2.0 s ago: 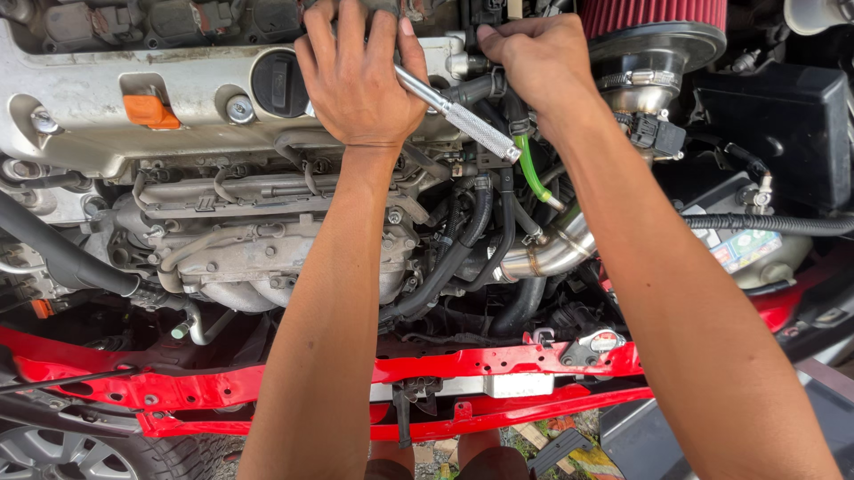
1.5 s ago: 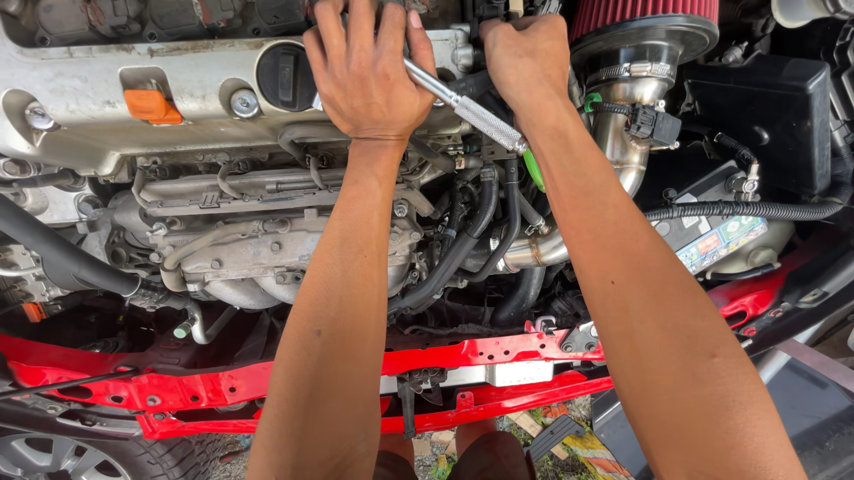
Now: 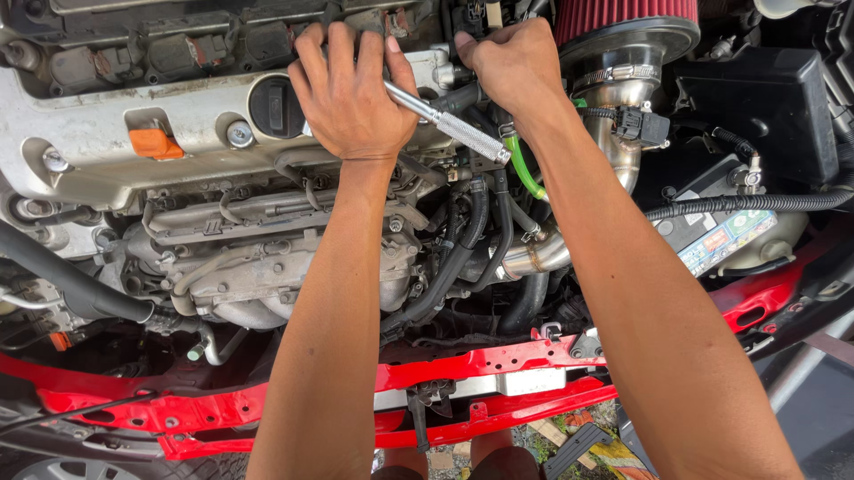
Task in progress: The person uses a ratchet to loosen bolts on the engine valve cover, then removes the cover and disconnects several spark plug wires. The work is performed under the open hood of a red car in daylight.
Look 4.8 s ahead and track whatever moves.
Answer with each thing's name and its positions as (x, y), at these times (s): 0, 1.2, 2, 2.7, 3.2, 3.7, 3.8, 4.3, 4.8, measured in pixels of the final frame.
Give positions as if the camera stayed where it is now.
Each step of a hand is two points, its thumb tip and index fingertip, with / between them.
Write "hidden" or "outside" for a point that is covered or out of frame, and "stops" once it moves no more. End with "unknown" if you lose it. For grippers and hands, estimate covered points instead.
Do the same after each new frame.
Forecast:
left hand: (391, 39)/(375, 48) (388, 40)/(373, 46) (387, 41)/(373, 35) (389, 41)/(375, 20) stops
right hand: (461, 42)/(476, 67) (465, 50)/(470, 52) (462, 49)/(469, 59) (468, 44)/(468, 55) (461, 29)/(467, 44) (463, 50)/(469, 52) stops

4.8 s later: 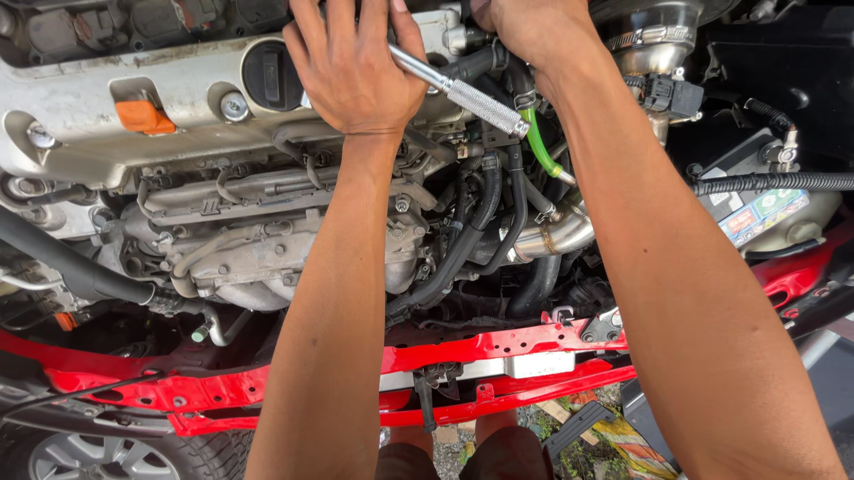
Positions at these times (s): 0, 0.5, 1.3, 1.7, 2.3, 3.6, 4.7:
chrome ratchet wrench: (438, 80) (435, 79) (414, 83) (384, 74) (511, 384) (476, 441) (408, 304)
chrome deep socket: hidden hidden hidden hidden (483, 294) (523, 355) (572, 166)
left hand: (393, 2)/outside (391, 3)/outside outside/(357, 14) outside (541, 372)/(561, 354) (532, 416)/(545, 375) (499, 279)/(478, 255)
right hand: (484, 7)/(485, 18) outside/(480, 10) (488, 5)/(488, 18) (550, 195)/(545, 188) (552, 287)/(523, 309) (524, 395)/(524, 380) (581, 193)/(558, 187)

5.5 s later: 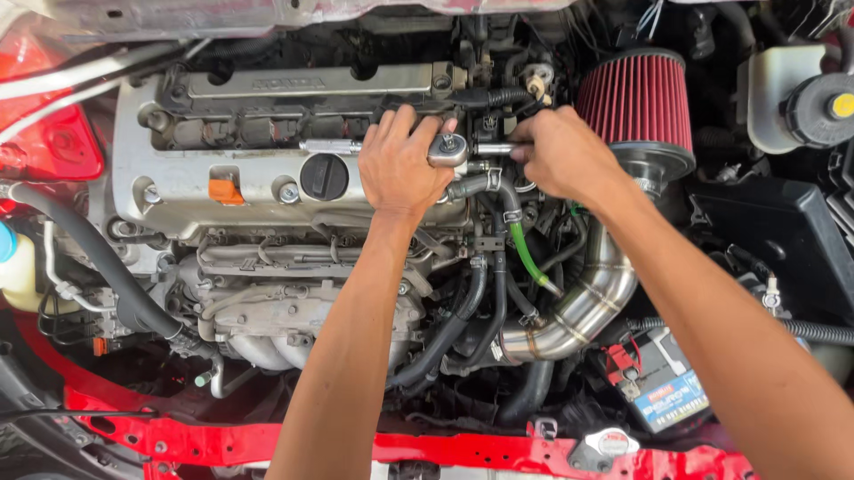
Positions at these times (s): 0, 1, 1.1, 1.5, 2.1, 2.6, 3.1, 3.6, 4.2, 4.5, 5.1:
right hand: (525, 154)/(513, 141) (514, 171)/(525, 145) (511, 172)/(519, 149) (520, 171)/(526, 147) (517, 172)/(529, 142) (518, 176)/(523, 153) (516, 171)/(522, 141) (517, 168)/(524, 151) (520, 171)/(529, 145) (506, 154)/(515, 144) (480, 152)/(533, 167)

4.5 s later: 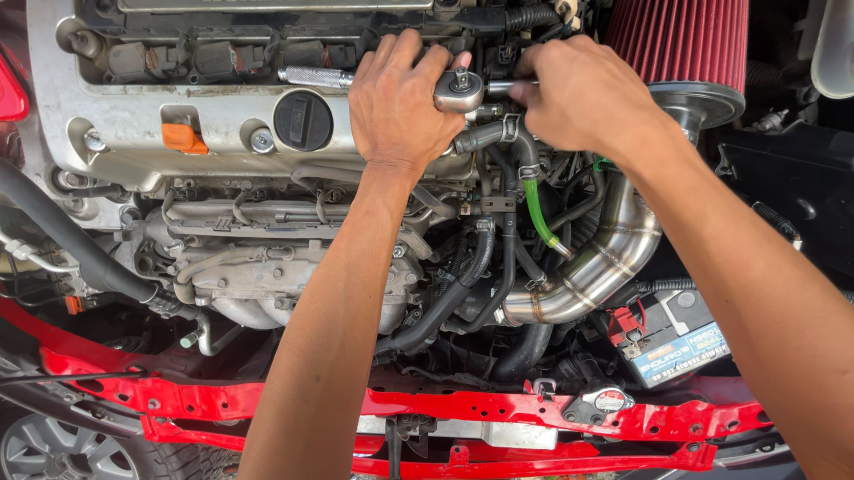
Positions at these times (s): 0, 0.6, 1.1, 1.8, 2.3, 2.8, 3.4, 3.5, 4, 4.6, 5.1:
chrome ratchet wrench: (380, 83) (382, 81) (385, 81) (380, 86) (382, 90) (386, 90) (386, 89) (386, 87) (383, 71) (380, 52) (379, 82)
chrome deep socket: (510, 87) (511, 85) (528, 79) (551, 71) (531, 79) (533, 74) (536, 75) (539, 73) (538, 63) (537, 51) (548, 88)
left hand: (469, 59)/(443, 68) (471, 60)/(445, 67) (471, 60)/(445, 62) (469, 62)/(441, 74) (466, 69)/(442, 80) (472, 69)/(447, 79) stops
right hand: (518, 92)/(529, 79) (488, 88)/(547, 108) (505, 80)/(542, 87) (525, 91)/(539, 102) (501, 98)/(527, 102) stops

